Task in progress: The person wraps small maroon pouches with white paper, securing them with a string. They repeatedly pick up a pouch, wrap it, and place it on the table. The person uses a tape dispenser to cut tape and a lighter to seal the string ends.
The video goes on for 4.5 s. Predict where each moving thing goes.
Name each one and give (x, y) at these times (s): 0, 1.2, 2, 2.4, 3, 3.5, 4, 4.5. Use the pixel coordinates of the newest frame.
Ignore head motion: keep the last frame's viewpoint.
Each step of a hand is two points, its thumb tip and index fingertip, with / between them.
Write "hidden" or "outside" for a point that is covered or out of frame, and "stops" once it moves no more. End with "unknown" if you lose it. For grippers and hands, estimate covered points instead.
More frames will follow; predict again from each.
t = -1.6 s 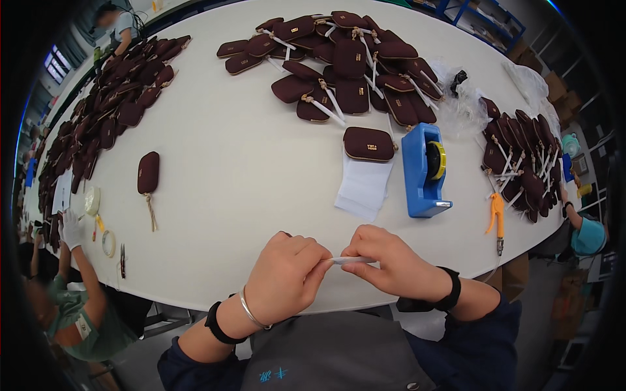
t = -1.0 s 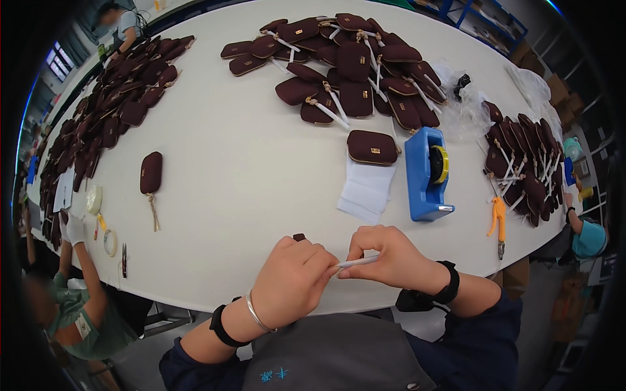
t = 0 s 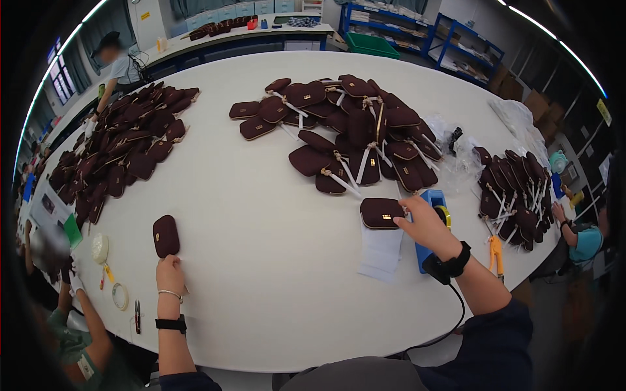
maroon zip pouch: (166, 237) (265, 323) (297, 334) (296, 334) (296, 335) (296, 337) (297, 337) (301, 338)
white tissue paper sheet: hidden hidden (372, 245) (370, 251) (370, 252) (372, 253) (378, 256) (376, 276)
left hand: (179, 265)/(179, 261) (273, 295)/(274, 293) (293, 302)/(296, 301) (293, 304)/(289, 290) (299, 307)/(296, 292) (297, 306)/(297, 297) (296, 302)/(298, 298) (303, 303)/(307, 296)
right hand: (395, 219)/(400, 207) (382, 253)/(389, 254) (391, 241)/(398, 236) (392, 248)/(393, 252) (392, 250)/(388, 257) (398, 256)/(398, 263) (396, 248)/(400, 252) (376, 269)/(371, 264)

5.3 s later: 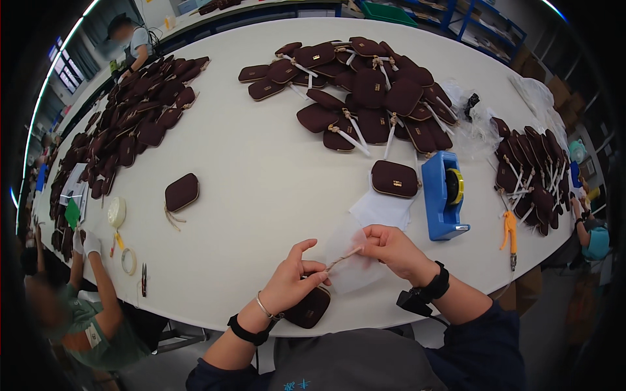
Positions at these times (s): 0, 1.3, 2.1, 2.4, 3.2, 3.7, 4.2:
white tissue paper sheet: (353, 259) (357, 281) (358, 292) (359, 281) stops
left hand: (323, 274)/(317, 247) (329, 278)/(332, 274) (320, 284)/(328, 278) (324, 284)/(330, 281) (332, 282)/(329, 277) (335, 279)/(330, 265) (339, 276)/(339, 272)
right hand: (358, 248)/(352, 243) (367, 267)/(360, 268) (359, 279)/(357, 277) (364, 273)/(361, 267) (360, 278)/(361, 273) (362, 278)/(359, 272) (368, 266)/(360, 261)

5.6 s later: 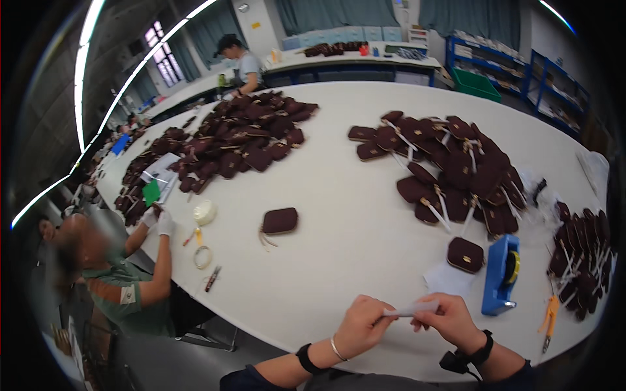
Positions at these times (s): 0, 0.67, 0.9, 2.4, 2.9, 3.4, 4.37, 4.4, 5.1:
maroon zip pouch: (374, 320) hidden hidden (378, 334) (375, 323) (372, 329) (381, 326) stops
white tissue paper sheet: (411, 310) (415, 305) (415, 310) (407, 319) (410, 322) (409, 329) (396, 318) (396, 318) (410, 317)
piece of clear tape: hidden hidden hidden hidden hidden hidden (508, 304) (508, 304) (471, 326)
left hand: (391, 316)/(393, 312) (400, 317)/(398, 315) (399, 318)/(396, 312) (390, 327)/(392, 321) (390, 329)/(395, 322) (397, 334)/(401, 328) (387, 321)/(388, 323) (387, 321)/(387, 322) (398, 321)/(399, 321)
right hand: (417, 314)/(414, 307) (430, 309)/(429, 312) (432, 312)/(432, 314) (427, 319)/(427, 315) (430, 321)/(424, 317) (426, 329)/(426, 327) (513, 302)/(510, 304) (514, 301)/(512, 304) (474, 328)/(470, 329)

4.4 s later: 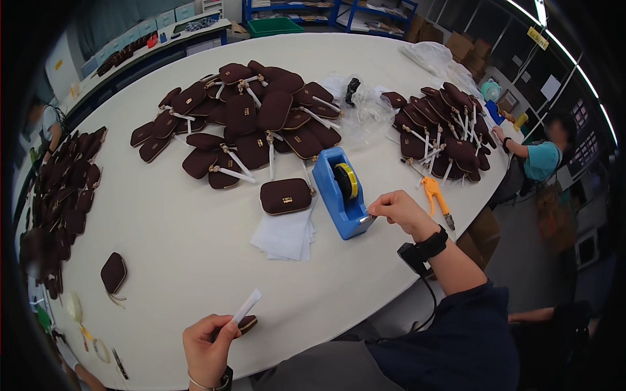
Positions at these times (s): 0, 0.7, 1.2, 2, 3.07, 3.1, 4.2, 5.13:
maroon zip pouch: (238, 326) (241, 326) (255, 316) (259, 315) (249, 318) (247, 317) (229, 188) (229, 188)
maroon zip pouch: (113, 272) (113, 272) (113, 272) (113, 272) (113, 272) (113, 272) (122, 317) (159, 333)
white tissue paper sheet: (246, 307) (258, 298) (271, 300) (270, 304) (277, 292) (274, 291) (206, 153) (206, 153)
piece of clear tape: (367, 215) (334, 265) (274, 295) hidden hidden hidden hidden hidden
left hand: (232, 322)/(236, 321) (243, 314)/(247, 313) (265, 308)/(266, 308) (267, 310)/(266, 308) (262, 309)/(262, 303) (258, 307)/(258, 300) (128, 276)/(112, 267) (165, 307)/(162, 307)
right hand: (371, 208)/(371, 212) (339, 265)/(335, 267) (279, 293)/(274, 292) (285, 307)/(282, 295) (290, 310)/(282, 280) (293, 306)/(285, 276) (318, 264)/(320, 262) (292, 226)/(299, 225)

